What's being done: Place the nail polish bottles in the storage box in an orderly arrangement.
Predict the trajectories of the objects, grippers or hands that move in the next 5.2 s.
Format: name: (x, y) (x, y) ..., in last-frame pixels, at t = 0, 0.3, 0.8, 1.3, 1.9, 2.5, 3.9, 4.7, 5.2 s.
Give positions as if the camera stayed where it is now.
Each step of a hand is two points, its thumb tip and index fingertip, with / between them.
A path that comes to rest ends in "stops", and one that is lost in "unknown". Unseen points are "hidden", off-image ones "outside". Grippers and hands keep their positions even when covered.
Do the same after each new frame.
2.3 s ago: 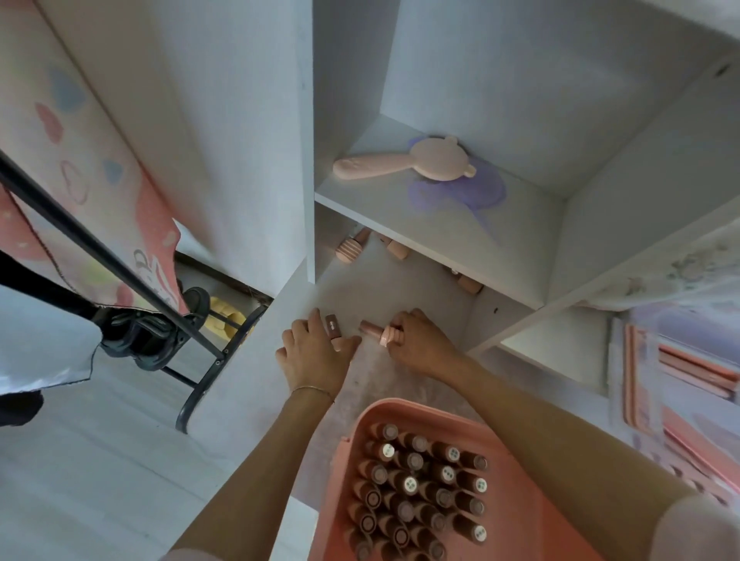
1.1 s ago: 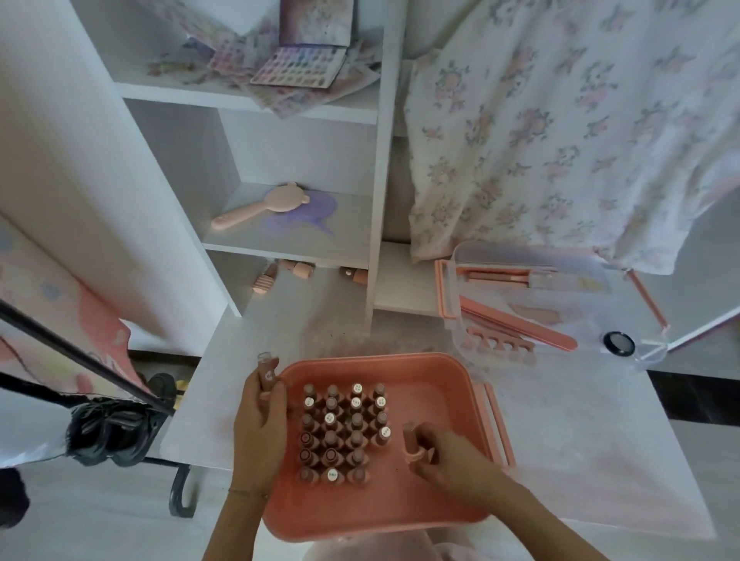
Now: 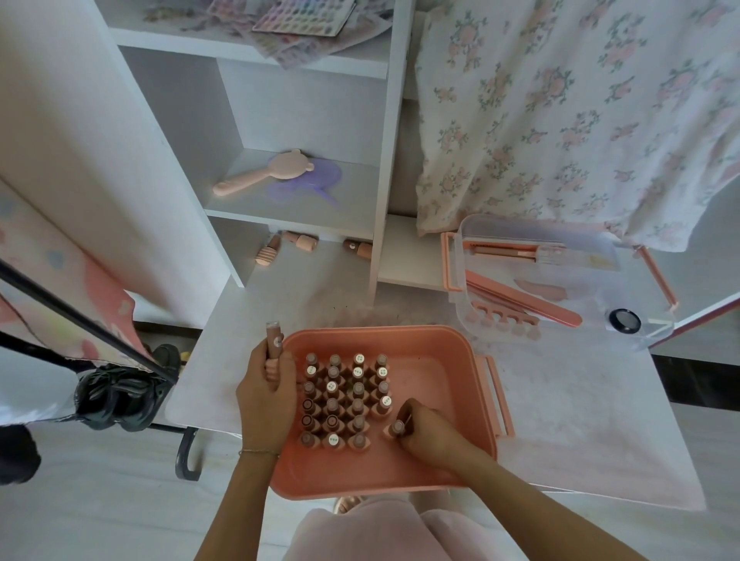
peach nail polish bottle: (273, 350) (272, 350) (272, 351) (270, 350) (271, 351) (271, 351) (332, 371) (412, 442) (400, 442)
left hand: (285, 349)/(287, 341) (286, 349)/(286, 344) (283, 351)/(286, 344) (284, 350)/(286, 343) (283, 351)/(285, 342) (284, 350)/(286, 342) (343, 382)/(340, 363) (283, 376)/(265, 350) (274, 378)/(269, 354)
right hand: (396, 430)/(400, 421) (393, 430)/(394, 420) (388, 427)/(393, 418) (385, 427)/(390, 418) (414, 429)/(402, 404) (404, 422)/(390, 401) (380, 360)/(375, 346) (408, 439)/(414, 435) (397, 432)/(394, 420)

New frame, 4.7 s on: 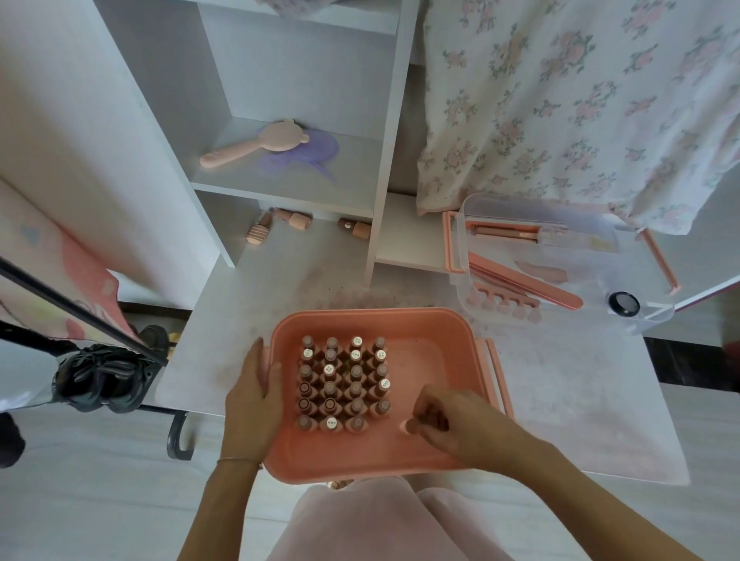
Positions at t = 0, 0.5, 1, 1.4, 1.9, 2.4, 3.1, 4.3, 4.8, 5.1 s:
peach nail polish bottle: (413, 426) (399, 424) (394, 425) (393, 427) (386, 425) stops
left hand: (279, 359)/(259, 332) (269, 362)/(264, 336) (270, 364)/(263, 338) (271, 363)/(264, 337) (272, 363)/(263, 336) (271, 363)/(264, 337) (271, 363)/(263, 337) (273, 362)/(264, 336) (252, 308)/(251, 299) (260, 299)/(247, 281)
right hand: (408, 422)/(415, 418) (395, 415)/(392, 403) (391, 425)/(397, 417) (393, 419)/(393, 412) (388, 422)/(380, 411) (381, 419)/(373, 408) (381, 419)/(370, 401) (400, 376)/(385, 363) (323, 279)/(309, 263) (322, 252)/(329, 222)

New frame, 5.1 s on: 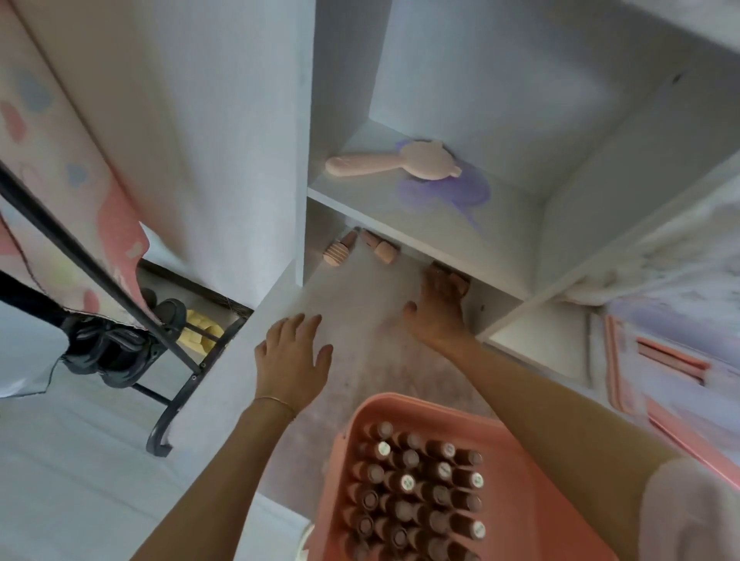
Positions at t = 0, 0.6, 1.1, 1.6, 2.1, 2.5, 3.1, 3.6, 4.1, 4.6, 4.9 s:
dark-capped nail polish bottle: (456, 281) (397, 296) (414, 305) (439, 325) (582, 462) (545, 497) (499, 469) stops
ribbed nail polish bottle: (340, 250) (340, 250) (346, 273) (354, 300) (378, 373) (367, 411) (371, 420) (371, 419) (373, 423) (394, 428) (484, 484)
left hand: (325, 340)/(314, 310) (350, 299)/(342, 269) (351, 275)/(354, 249) (354, 298)/(348, 298) (396, 345)/(389, 348) (384, 399)/(378, 390) (387, 404)/(389, 409) (387, 409)/(379, 401) (396, 415)/(379, 400) (418, 422)/(408, 401) (489, 484)/(512, 462)
right hand: (409, 301)/(425, 266) (395, 296)/(400, 298) (408, 306)/(413, 322) (434, 325)/(448, 347) (557, 447)/(555, 435) (521, 487)/(525, 482) (490, 475)/(488, 460) (484, 477)/(486, 463) (481, 473)/(485, 461) (505, 477)/(514, 442) (542, 484)/(534, 468)

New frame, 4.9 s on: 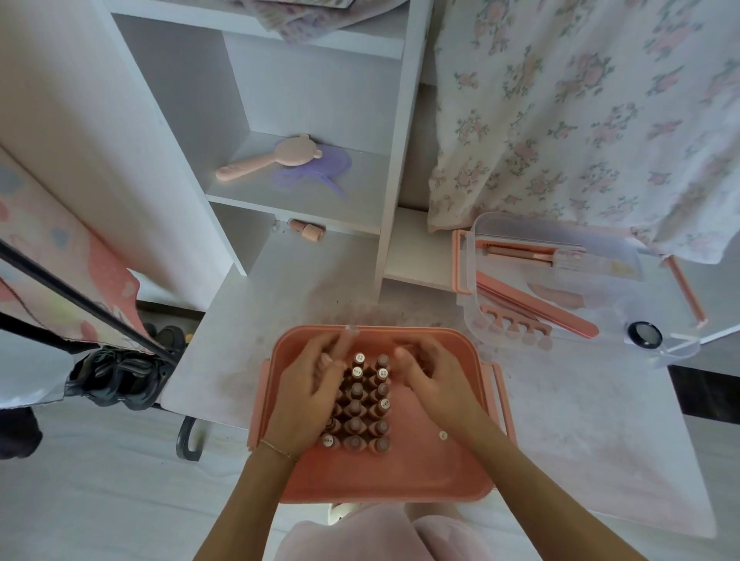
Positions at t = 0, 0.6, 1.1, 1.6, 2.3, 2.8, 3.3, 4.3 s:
ribbed nail polish bottle: (338, 350) (427, 389) (412, 384) (412, 384) (406, 379) stops
left hand: (346, 352)/(356, 334) (317, 340)/(310, 321) (295, 328)/(300, 330) (295, 326)/(300, 327) (302, 322)/(303, 327) (302, 321)/(302, 325) (297, 323)/(304, 325) (247, 336)/(220, 324)
right hand: (393, 349)/(388, 340) (427, 379)/(434, 378) (414, 380)/(415, 372) (407, 390)/(406, 381) (404, 384)/(405, 374) (400, 386)/(407, 377) (407, 357)/(403, 346) (295, 262)/(294, 233)

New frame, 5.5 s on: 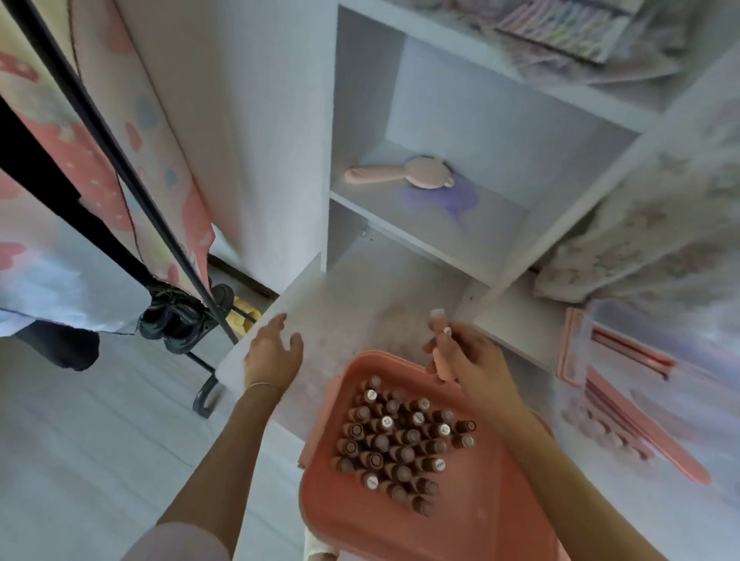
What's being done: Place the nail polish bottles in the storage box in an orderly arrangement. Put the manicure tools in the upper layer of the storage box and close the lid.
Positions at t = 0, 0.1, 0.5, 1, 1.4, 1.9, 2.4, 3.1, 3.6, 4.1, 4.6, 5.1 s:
peach nail polish bottle: (443, 347) (466, 376) (477, 470) (468, 474) (478, 477) (468, 463) (464, 460) (463, 462) (466, 462) (485, 464) (485, 464) hidden
long pink nail file: (647, 427) (647, 427) (647, 427) (647, 427) (647, 427) (647, 427) (647, 427) (647, 427) (647, 427) (647, 427) (636, 420) (628, 413)
left hand: (295, 331)/(283, 311) (308, 330)/(304, 315) (409, 366)/(401, 344) (417, 359)/(398, 355) (412, 362)/(396, 360) (411, 366)/(397, 361) (411, 366)/(395, 361) (411, 366)/(396, 361) (412, 369)/(397, 363) (416, 358)/(416, 345) (596, 382)/(578, 338) (580, 385)/(569, 351)
right hand: (438, 326)/(423, 332) (458, 361)/(449, 363) (473, 473)/(468, 453) (471, 472)/(466, 452) (476, 472)/(480, 464) (465, 457)/(471, 449) (459, 455)/(469, 445) (460, 458)/(466, 446) (460, 460)/(471, 451) (548, 459)/(541, 437) (664, 425)/(654, 394) (652, 419)/(627, 391)

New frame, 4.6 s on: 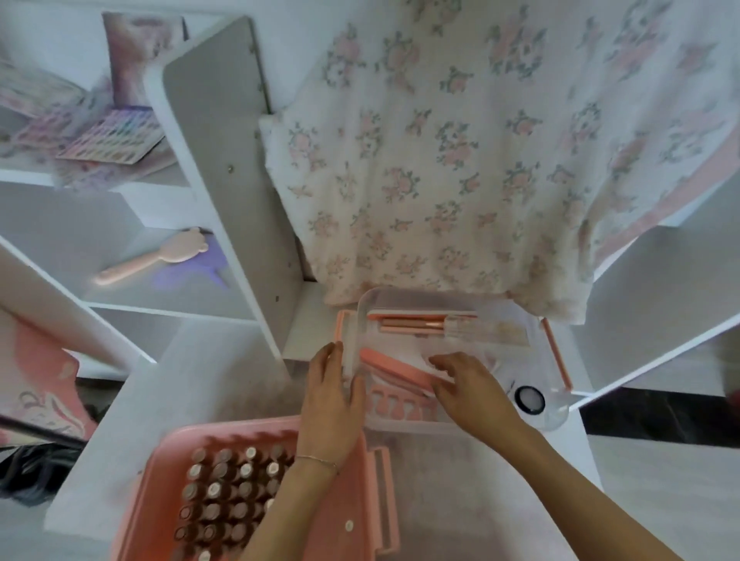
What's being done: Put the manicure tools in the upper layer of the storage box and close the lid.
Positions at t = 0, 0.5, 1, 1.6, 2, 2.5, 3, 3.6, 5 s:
long pink nail file: (425, 379) (422, 375) (429, 355) (356, 361) (351, 366) (354, 363) (349, 360) (348, 377) (345, 347)
orange and white nail buffer: (422, 317) (422, 317) (422, 317) (422, 317) (420, 319) (412, 322) (412, 290) (413, 349) (348, 334)
white nail file: hidden hidden hidden hidden hidden hidden hidden (394, 353) (389, 336)
left hand: (356, 371)/(339, 338) (352, 377)/(340, 351) (351, 352)/(351, 337) (342, 322)/(349, 327) (335, 327)/(345, 334) (344, 326)/(346, 322) (348, 327)/(354, 315) (344, 346)/(352, 334) (336, 329)/(342, 315)
right hand: (434, 376)/(428, 352) (425, 375)/(411, 359) (438, 347)/(428, 350) (448, 319)/(437, 308) (434, 316)/(433, 303) (413, 319)/(403, 308) (406, 311)/(397, 276) (407, 364)/(401, 344) (385, 376)/(376, 356)

